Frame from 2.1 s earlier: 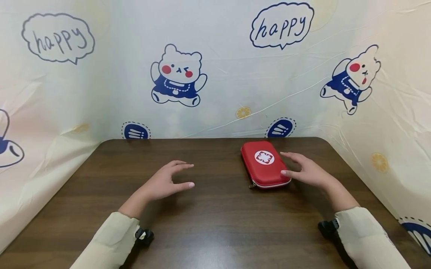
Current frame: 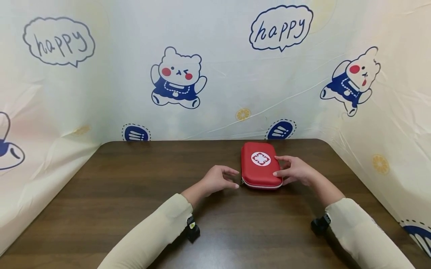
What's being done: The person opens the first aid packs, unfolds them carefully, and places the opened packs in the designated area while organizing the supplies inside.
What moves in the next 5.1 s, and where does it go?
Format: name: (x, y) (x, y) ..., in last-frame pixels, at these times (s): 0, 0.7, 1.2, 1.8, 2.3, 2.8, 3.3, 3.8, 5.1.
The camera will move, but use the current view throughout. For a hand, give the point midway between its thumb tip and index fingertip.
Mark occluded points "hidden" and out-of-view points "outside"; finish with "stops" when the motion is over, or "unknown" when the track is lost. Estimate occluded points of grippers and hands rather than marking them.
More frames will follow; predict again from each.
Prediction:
red zippered first aid case: (261, 165) (257, 164) (255, 165) (254, 166) (254, 166) (253, 167) (251, 166) (254, 167) (257, 167)
left hand: (233, 181) (231, 177) (225, 174) (222, 173) (221, 176) (222, 183) (233, 190) (222, 179) (219, 177)
right hand: (269, 166) (265, 167) (260, 171) (263, 164) (260, 165) (260, 167) (257, 168) (266, 172) (267, 169)

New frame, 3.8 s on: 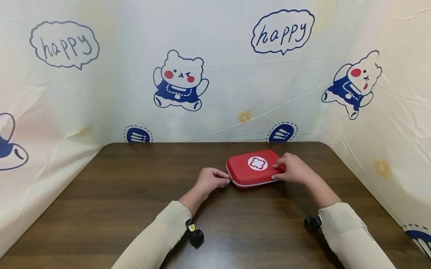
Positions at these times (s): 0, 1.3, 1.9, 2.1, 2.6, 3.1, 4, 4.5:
left hand: (223, 181) (220, 179) (231, 187) (233, 186) (225, 178) (224, 175) (227, 184) (230, 194)
right hand: (267, 174) (268, 171) (267, 172) (266, 173) (262, 179) (265, 174) (257, 180) (251, 179)

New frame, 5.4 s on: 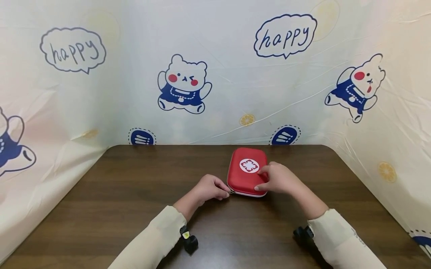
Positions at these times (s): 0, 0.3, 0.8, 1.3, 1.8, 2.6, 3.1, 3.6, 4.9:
red zippered first aid case: (248, 171) (246, 172) (241, 171) (241, 172) (241, 172) (241, 172) (241, 172) stops
left hand: (223, 195) (217, 192) (206, 182) (205, 183) (215, 196) (238, 204) (240, 204) (215, 186) (214, 176)
right hand: (251, 182) (251, 176) (255, 171) (253, 173) (253, 173) (253, 173) (252, 172) (251, 170) (242, 179)

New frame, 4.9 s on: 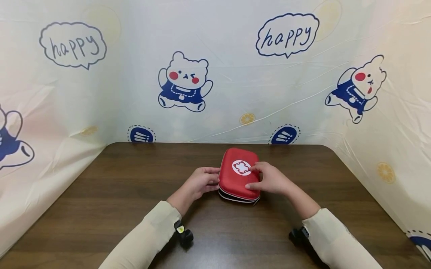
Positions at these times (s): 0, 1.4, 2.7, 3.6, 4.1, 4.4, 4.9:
red zippered first aid case: (240, 174) (240, 176) (246, 177) (255, 174) (251, 176) stops
left hand: (214, 174) (216, 178) (217, 179) (214, 180) (207, 179) stops
right hand: (242, 178) (239, 189) (257, 176) (282, 168) (282, 180) (282, 187) (282, 183)

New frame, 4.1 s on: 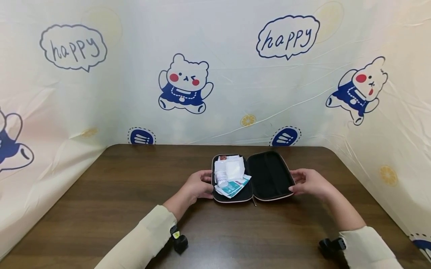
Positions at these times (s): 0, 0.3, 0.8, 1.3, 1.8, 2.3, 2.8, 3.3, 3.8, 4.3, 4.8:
white gauze packets: (232, 168) (232, 168) (232, 168) (232, 168) (232, 168) (232, 168) (233, 168) (234, 167) (236, 165) (244, 161) (255, 159)
right hand: (283, 183) (283, 189) (283, 185) (275, 174) (253, 166) (239, 159) (232, 163) (234, 162) (239, 159) (248, 154) (258, 151)

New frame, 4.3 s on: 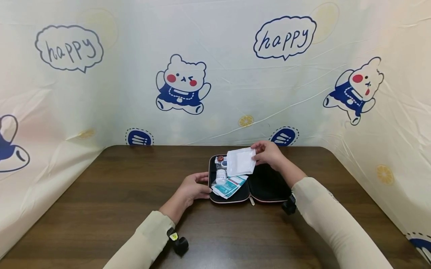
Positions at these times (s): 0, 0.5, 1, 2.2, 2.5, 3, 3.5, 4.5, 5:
white gauze packets: (241, 162) (251, 160) (263, 160) (281, 169) (280, 169) (272, 170) (266, 170) stops
right hand: (246, 154) (256, 152) (267, 152) (285, 160) (282, 162) (274, 163) (268, 166) stops

